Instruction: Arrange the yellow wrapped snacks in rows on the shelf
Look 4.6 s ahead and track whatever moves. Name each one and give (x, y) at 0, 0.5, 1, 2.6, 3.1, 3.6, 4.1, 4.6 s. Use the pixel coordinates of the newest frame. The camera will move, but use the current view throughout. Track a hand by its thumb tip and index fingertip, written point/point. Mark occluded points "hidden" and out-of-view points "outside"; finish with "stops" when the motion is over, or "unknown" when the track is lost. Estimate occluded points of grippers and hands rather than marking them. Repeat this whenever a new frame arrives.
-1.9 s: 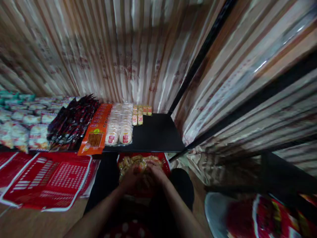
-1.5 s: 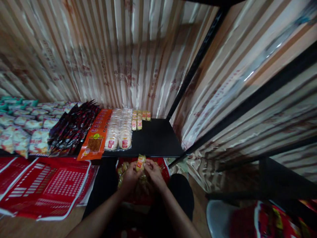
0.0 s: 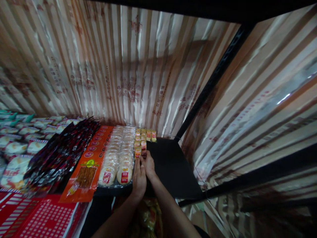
yellow wrapped snack: hidden hidden hidden hidden (147, 226) (155, 224) (152, 219) (154, 204)
left hand: (142, 166)/(140, 159) (141, 164)/(139, 158) (144, 172)/(144, 167) unknown
right hand: (141, 157)/(142, 154) (141, 158)/(139, 155) (146, 168)/(143, 163) (148, 225)/(143, 218) (152, 231)/(148, 227) (160, 217)/(158, 215) (161, 216)/(157, 206) (152, 215)/(152, 195)

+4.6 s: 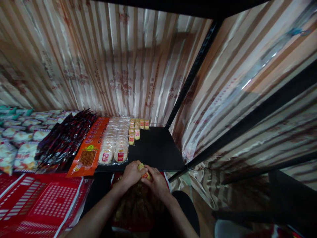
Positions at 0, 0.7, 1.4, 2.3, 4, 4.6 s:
yellow wrapped snack: (145, 172) (144, 148) (139, 136) (138, 138) stops
left hand: (145, 169)/(142, 170) (142, 151)/(140, 145) (139, 144)/(140, 140) (136, 147)/(138, 143) unknown
right hand: (143, 180)/(144, 167) (144, 151)/(145, 145) (139, 139)/(141, 136) (141, 142)/(142, 137) (147, 189)/(143, 184) (149, 183)/(147, 180)

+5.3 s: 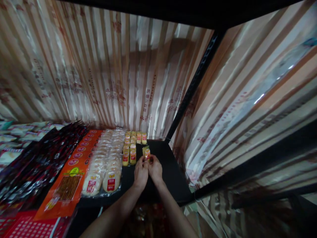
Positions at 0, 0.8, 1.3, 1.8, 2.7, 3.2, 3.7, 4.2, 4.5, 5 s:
yellow wrapped snack: (146, 154) (140, 141) stops
yellow wrapped snack: hidden hidden hidden hidden hidden hidden (142, 223) (142, 210) (146, 190) (147, 165)
left hand: (144, 162)/(144, 157) (152, 144)/(150, 141) unknown
right hand: (147, 159)/(148, 157) (134, 152)/(133, 146) (138, 152)/(135, 146) unknown

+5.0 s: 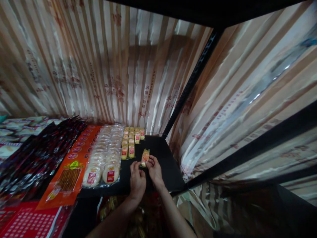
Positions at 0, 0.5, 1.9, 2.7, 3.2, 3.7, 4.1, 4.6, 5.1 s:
yellow wrapped snack: (145, 158) (139, 143) (137, 142) stops
yellow wrapped snack: hidden hidden hidden hidden hidden (134, 211) (138, 205) (142, 196) (145, 185)
right hand: (146, 161)/(148, 156) (142, 147)/(142, 143) (148, 171)/(146, 166) (142, 229)/(138, 223) (141, 229)/(136, 222) (140, 215)/(136, 213) (146, 208)/(145, 203) (148, 199)/(146, 190) (151, 189)/(151, 180)

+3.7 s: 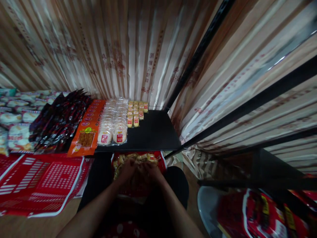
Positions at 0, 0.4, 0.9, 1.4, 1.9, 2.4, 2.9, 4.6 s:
yellow wrapped snack: (140, 163) (143, 159) (147, 152) (149, 145) (150, 139) (148, 126) (144, 117) (142, 118)
left hand: (135, 164)/(135, 163) (138, 158)/(137, 153) (141, 153)/(145, 157) (145, 144)/(145, 148) (149, 134)/(148, 137) (148, 125)/(146, 120) (146, 126)/(145, 121) (122, 175)/(122, 169)
right hand: (145, 164)/(142, 164) (150, 158)/(149, 156) (152, 151)/(150, 146) (155, 145)/(154, 141) (153, 143)/(155, 136) (149, 130)/(150, 126) (144, 120)/(146, 116) (123, 167)/(120, 164)

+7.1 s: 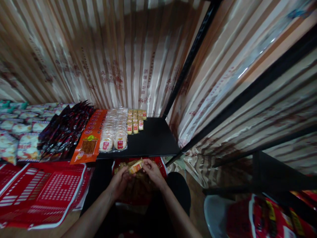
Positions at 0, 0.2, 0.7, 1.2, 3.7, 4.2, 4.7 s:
yellow wrapped snack: (136, 167) (137, 164) (143, 150) (145, 131) (141, 128) stops
yellow wrapped snack: hidden hidden hidden hidden hidden (125, 174) (130, 164)
left hand: (130, 167)/(133, 166) (134, 165)/(134, 163) (141, 148)/(141, 148) (143, 136)/(144, 132) (123, 177)/(125, 170) (127, 178)/(124, 168) unknown
right hand: (142, 164)/(141, 163) (143, 164)/(142, 162) (144, 155)/(145, 147) (146, 135)/(147, 131) unknown

